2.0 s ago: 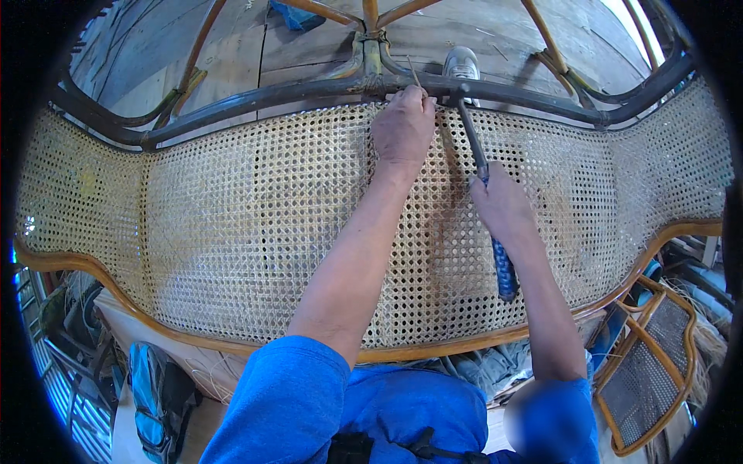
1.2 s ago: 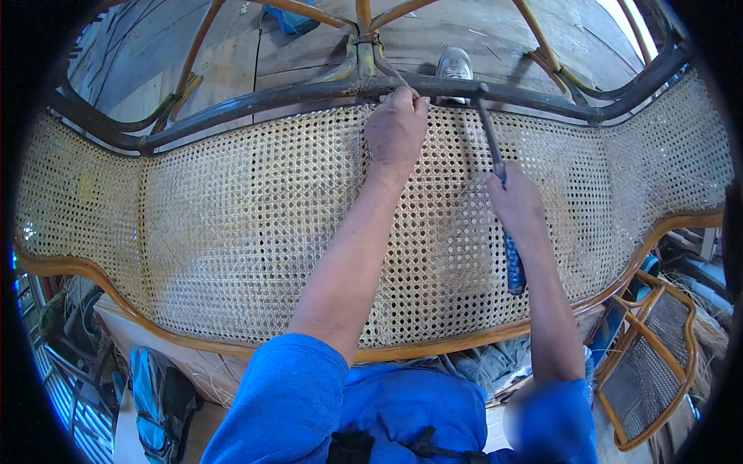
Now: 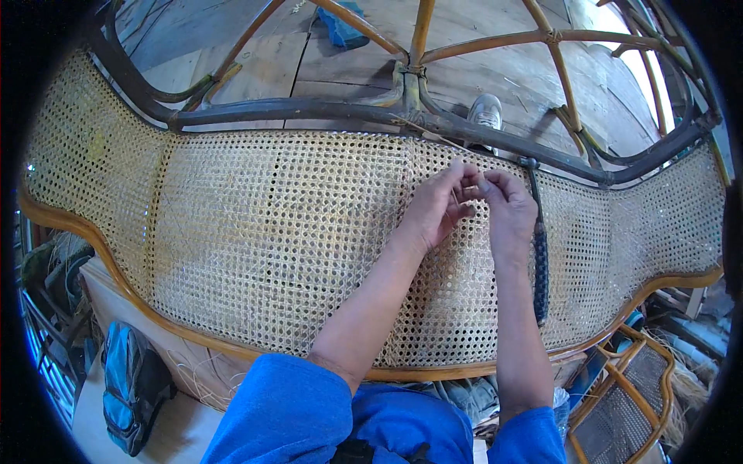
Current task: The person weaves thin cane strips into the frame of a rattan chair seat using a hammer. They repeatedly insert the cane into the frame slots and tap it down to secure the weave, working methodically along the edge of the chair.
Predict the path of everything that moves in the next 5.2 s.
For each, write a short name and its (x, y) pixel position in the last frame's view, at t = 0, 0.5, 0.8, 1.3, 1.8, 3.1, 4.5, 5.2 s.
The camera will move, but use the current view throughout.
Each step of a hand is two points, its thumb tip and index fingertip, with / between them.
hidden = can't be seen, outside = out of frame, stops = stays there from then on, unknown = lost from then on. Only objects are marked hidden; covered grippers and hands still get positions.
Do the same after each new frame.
hammer with blue grip: (540, 235) (540, 235) (540, 235) (540, 235) (540, 235) (540, 235) (506, 219) (521, 224)
thin cane strip: (441, 138) (441, 138) (441, 138) (449, 136) (445, 135) (447, 140) (454, 142) (412, 127)
bunch of small wooden pegs: (460, 200) hidden hidden hidden hidden hidden hidden (438, 171)
left hand: (449, 156)/(477, 173) (483, 185)/(483, 199) (442, 155)/(430, 154) (432, 123)/(428, 121) (432, 122)/(430, 124) (437, 128)/(436, 131) (446, 139)/(438, 137) (385, 124)/(455, 125)
right hand: (481, 185)/(482, 175) (491, 194)/(492, 185) (501, 171)/(501, 167) (478, 153)/(477, 145) (474, 153)/(474, 145) (475, 160)/(471, 147) (491, 217)/(500, 226) (514, 196)/(517, 183)

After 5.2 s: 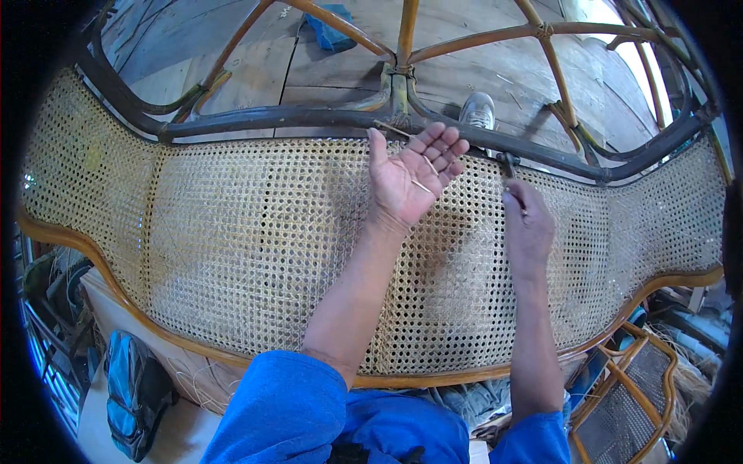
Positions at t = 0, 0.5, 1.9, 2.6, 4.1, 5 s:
thin cane strip: (401, 132) (401, 132) (430, 139) (428, 136) (412, 136) (431, 144)
left hand: (370, 129)/(441, 127) (399, 128)/(455, 139) (416, 128)/(416, 128) (430, 137)/(429, 140) (362, 116)/(422, 128) (415, 135)/(409, 132)
right hand: (506, 198)/(508, 185) (461, 164)/(460, 154) (461, 154)/(460, 145) (459, 153)/(456, 142) (405, 175)/(402, 166) (457, 150)/(457, 141)

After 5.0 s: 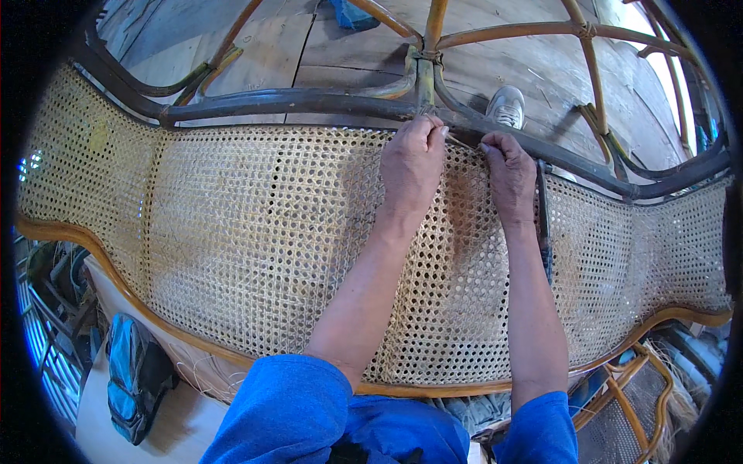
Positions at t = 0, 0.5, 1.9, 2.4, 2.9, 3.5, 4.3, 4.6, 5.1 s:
hammer with blue grip: (544, 241) (544, 241) (544, 241) (544, 241) (544, 241) (544, 241) (531, 259) (519, 246) (519, 247)
left hand: (442, 130)/(435, 125) (443, 132)/(435, 130) (460, 140)/(456, 134) (459, 140)/(454, 136) (445, 136)/(438, 132) (447, 135)/(440, 130) (449, 136)/(436, 135) stops
right hand: (485, 150)/(486, 139) (480, 153)/(479, 143) (478, 157)/(475, 144) (482, 161)/(476, 145) (476, 145)/(471, 144) (480, 152)/(472, 143) (517, 244)/(519, 243) (505, 234)/(515, 235) (505, 237)/(512, 239)

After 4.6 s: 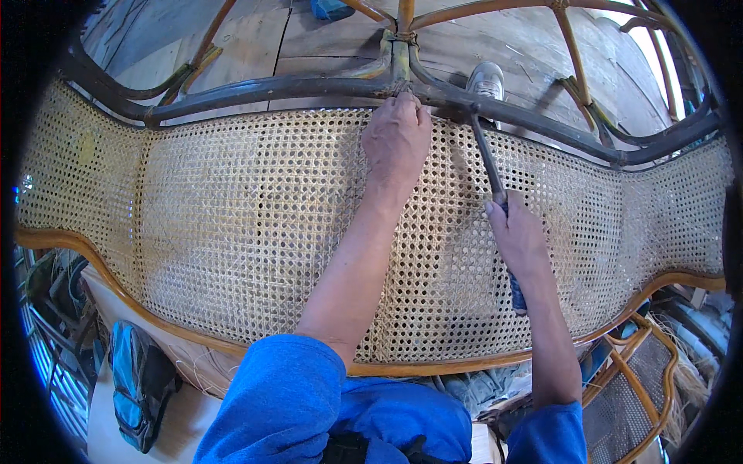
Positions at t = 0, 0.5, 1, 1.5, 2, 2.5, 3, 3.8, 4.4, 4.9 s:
hammer with blue grip: (502, 206) (500, 205) (494, 200) (508, 209) (492, 193) (478, 207) (481, 202) (486, 205) (486, 206) (498, 204)
right hand: (491, 204)/(501, 205) (490, 205)/(499, 208) (482, 203)/(490, 206) (491, 214)/(502, 215) (477, 198)/(484, 211) (469, 197)/(478, 212) (472, 193)/(481, 209) (478, 195)/(487, 211) (477, 193)/(487, 210) (487, 195)/(495, 212)

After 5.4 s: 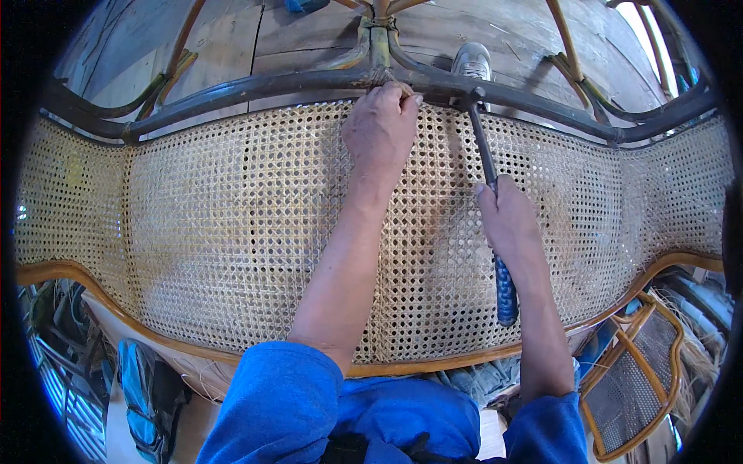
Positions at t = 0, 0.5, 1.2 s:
left hand: (418, 98)/(405, 93) (416, 97)/(403, 92) (393, 85)/(380, 81)

